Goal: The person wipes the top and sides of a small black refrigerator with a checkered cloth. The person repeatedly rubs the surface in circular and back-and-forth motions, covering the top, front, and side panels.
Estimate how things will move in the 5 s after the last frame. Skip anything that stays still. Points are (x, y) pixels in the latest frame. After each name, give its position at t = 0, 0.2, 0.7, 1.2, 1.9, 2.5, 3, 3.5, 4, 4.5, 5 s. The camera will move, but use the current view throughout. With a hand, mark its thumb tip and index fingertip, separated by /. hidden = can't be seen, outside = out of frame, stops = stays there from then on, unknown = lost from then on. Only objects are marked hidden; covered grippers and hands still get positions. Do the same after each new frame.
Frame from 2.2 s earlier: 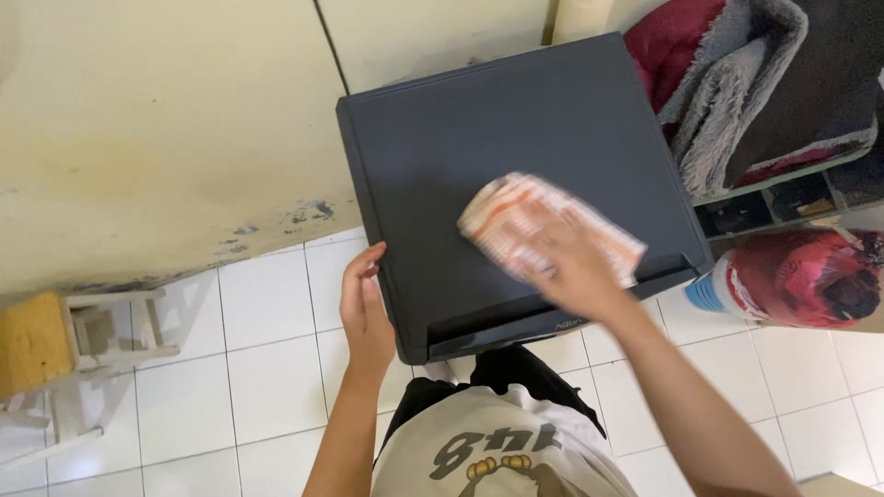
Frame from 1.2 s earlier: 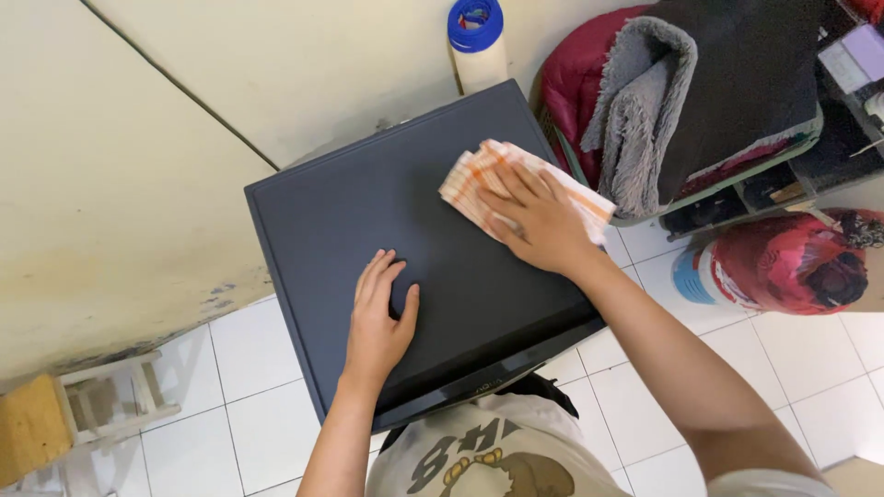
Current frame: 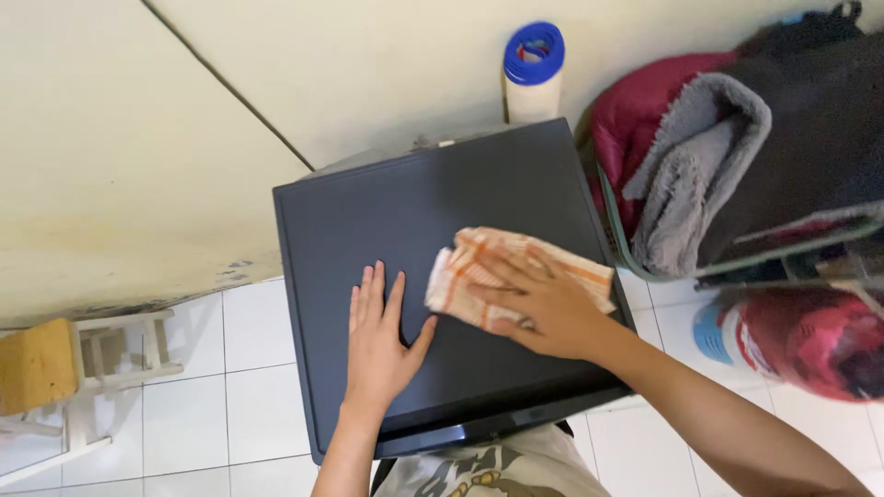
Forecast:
orange and white checkered cloth: (514, 283) (540, 204) (497, 258) (553, 171) (546, 214) (555, 309) (535, 206) (488, 299) (508, 198) (432, 353) (449, 206)
left hand: (435, 321)/(402, 275) (435, 320)/(403, 276) (434, 321)/(402, 277) (434, 321)/(403, 279) (428, 322)/(396, 281) (428, 326)/(395, 280) (430, 317)/(398, 273) (409, 309)/(396, 271) (410, 311)/(396, 275) (334, 336)/(315, 298) (318, 367)/(299, 334)
right hand: (495, 327)/(470, 290) (518, 240)/(499, 197) (472, 311)/(450, 266) (506, 192)/(519, 144) (507, 237)/(511, 182) (513, 340)/(518, 290) (500, 235)/(500, 189) (456, 335)/(449, 287) (472, 216)/(474, 174) (411, 412)/(385, 366) (418, 236)/(413, 191)

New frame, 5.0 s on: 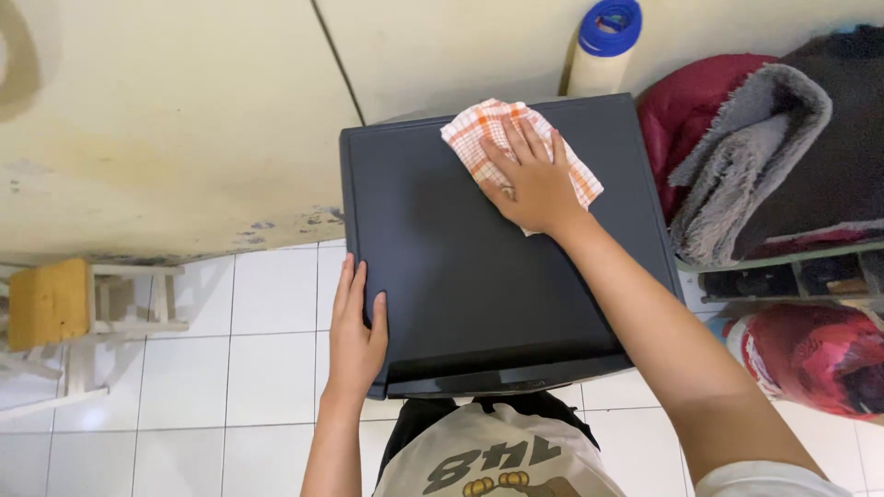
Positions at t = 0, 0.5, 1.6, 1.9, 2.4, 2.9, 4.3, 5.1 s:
orange and white checkered cloth: (518, 162) (455, 278) (410, 297) (414, 322) (409, 311) (399, 201) (500, 309) (635, 281)
left hand: (380, 296)/(366, 261) (362, 293)/(356, 260) (257, 360)/(305, 273) (260, 364)/(307, 279) (280, 351)/(305, 282) (422, 309)/(390, 270) (440, 280)/(419, 236) (472, 299)/(441, 239)
right hand: (483, 187)/(483, 143) (439, 317)/(409, 278) (400, 350)/(372, 324) (405, 369)/(369, 354) (396, 365)/(357, 342) (384, 236)/(358, 205) (472, 362)/(453, 313) (599, 312)/(611, 264)

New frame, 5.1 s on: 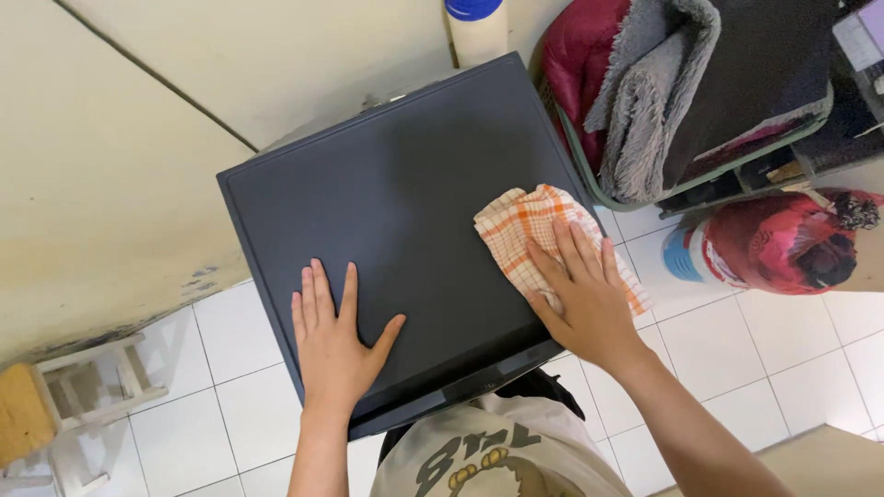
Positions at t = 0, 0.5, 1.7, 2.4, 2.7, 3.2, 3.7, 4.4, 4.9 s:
orange and white checkered cloth: (555, 255) (507, 105) (506, 121) (568, 242) (526, 164) (512, 160) (498, 228) (438, 287) (396, 188)
left hand: (401, 319)/(351, 268) (404, 317)/(350, 267) (404, 314)/(351, 263) (401, 313)/(346, 263) (405, 316)/(350, 265) (404, 314)/(350, 263) (404, 317)/(353, 264) (342, 318)/(323, 270) (362, 309)/(327, 269)
right hand: (529, 296)/(528, 245) (486, 132)/(487, 85) (489, 146)/(487, 99) (554, 287)/(549, 234) (515, 204)/(510, 154) (493, 211)/(485, 152) (480, 268)/(461, 222) (436, 358)/(408, 308) (387, 232)/(361, 188)

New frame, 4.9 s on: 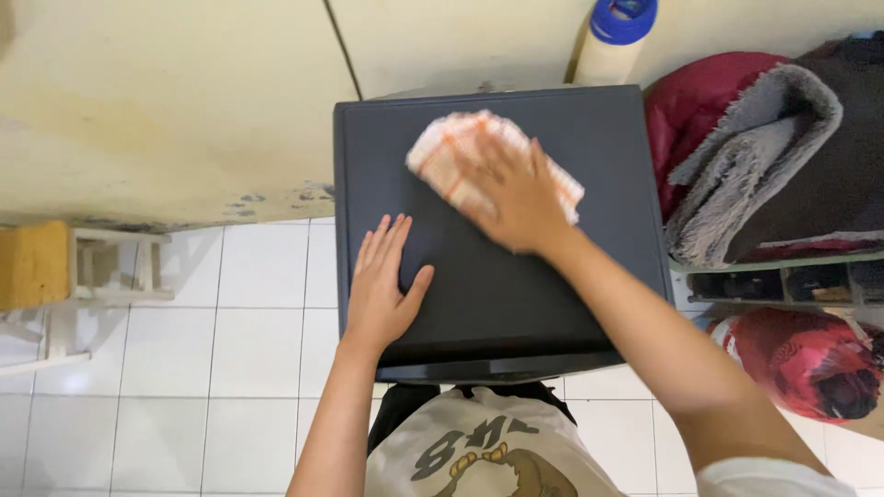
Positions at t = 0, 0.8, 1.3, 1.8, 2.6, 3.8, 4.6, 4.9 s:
orange and white checkered cloth: (492, 171) (432, 279) (397, 335) (392, 228) (382, 153) (635, 284) (617, 210) (627, 309)
left hand: (432, 267)/(412, 220) (341, 322)/(341, 300) (270, 345)/(315, 298) (266, 341)/(312, 291) (376, 271)/(363, 231) (511, 251)/(485, 192) stops
right hand: (468, 208)/(459, 161) (418, 319)/(387, 280) (388, 384)/(348, 364) (387, 271)/(348, 241) (372, 191)/(348, 158) (600, 309)/(620, 261) (589, 244)/(600, 193) (602, 349)/(609, 298)

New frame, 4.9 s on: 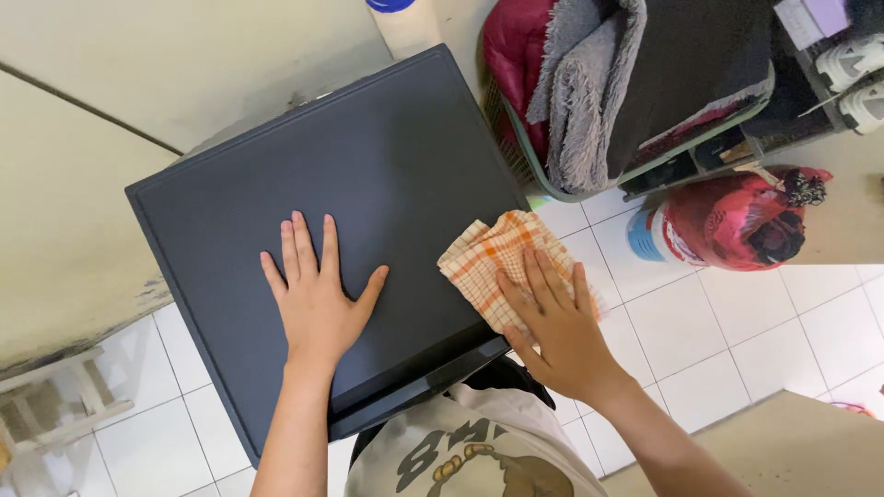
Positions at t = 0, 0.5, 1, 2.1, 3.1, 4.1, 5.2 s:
orange and white checkered cloth: (515, 280) (450, 133) (488, 214) (443, 165) (392, 128) (341, 140) (308, 197)
left hand: (386, 270)/(331, 219) (390, 269)/(335, 217) (390, 270)/(331, 218) (377, 256)/(334, 216) (349, 257)/(315, 216) (314, 277)/(270, 238) (237, 372)/(217, 344)
right hand: (505, 329)/(495, 276) (426, 157)/(418, 106) (466, 252)/(460, 192) (414, 211)/(408, 153) (362, 169)/(360, 116) (317, 180)/(301, 134) (292, 241)/(266, 192)

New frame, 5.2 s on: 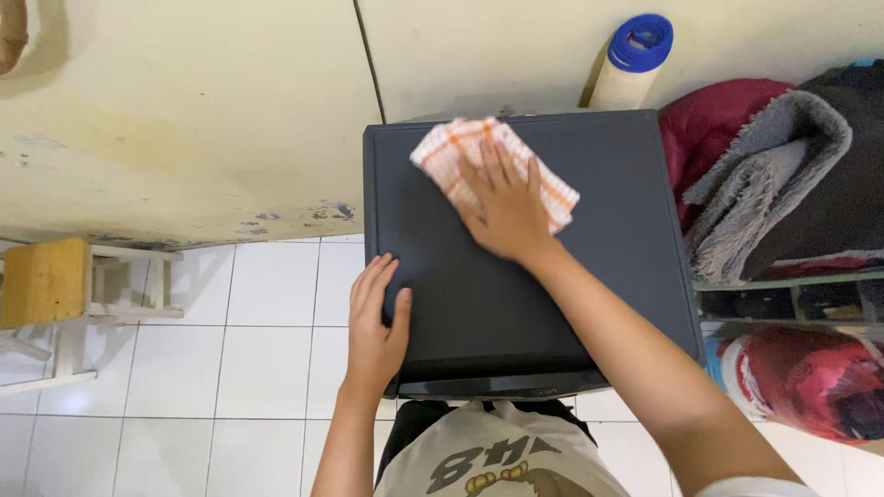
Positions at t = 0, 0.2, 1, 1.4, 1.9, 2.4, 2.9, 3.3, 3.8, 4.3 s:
orange and white checkered cloth: (493, 178) (465, 279) (427, 191) (429, 339) (421, 342) (459, 337) (522, 328) (663, 311) (638, 310) (634, 231)
left hand: (406, 290)/(398, 261) (372, 311)/(368, 284) (355, 319)/(360, 297) (302, 371)/(336, 305) (298, 369)/(335, 307) (348, 319)/(353, 301) (459, 276)/(454, 263) (549, 288)/(550, 266) (563, 347)/(565, 266) (565, 318)/(559, 262)
right hand: (462, 208)/(460, 161) (444, 330)/(427, 277) (404, 228)/(390, 186) (422, 393)/(387, 366) (416, 400)/(383, 378) (450, 380)/(435, 371) (512, 369)/(501, 359) (661, 328)/(668, 337) (608, 335)/(598, 300) (596, 254)/(601, 214)

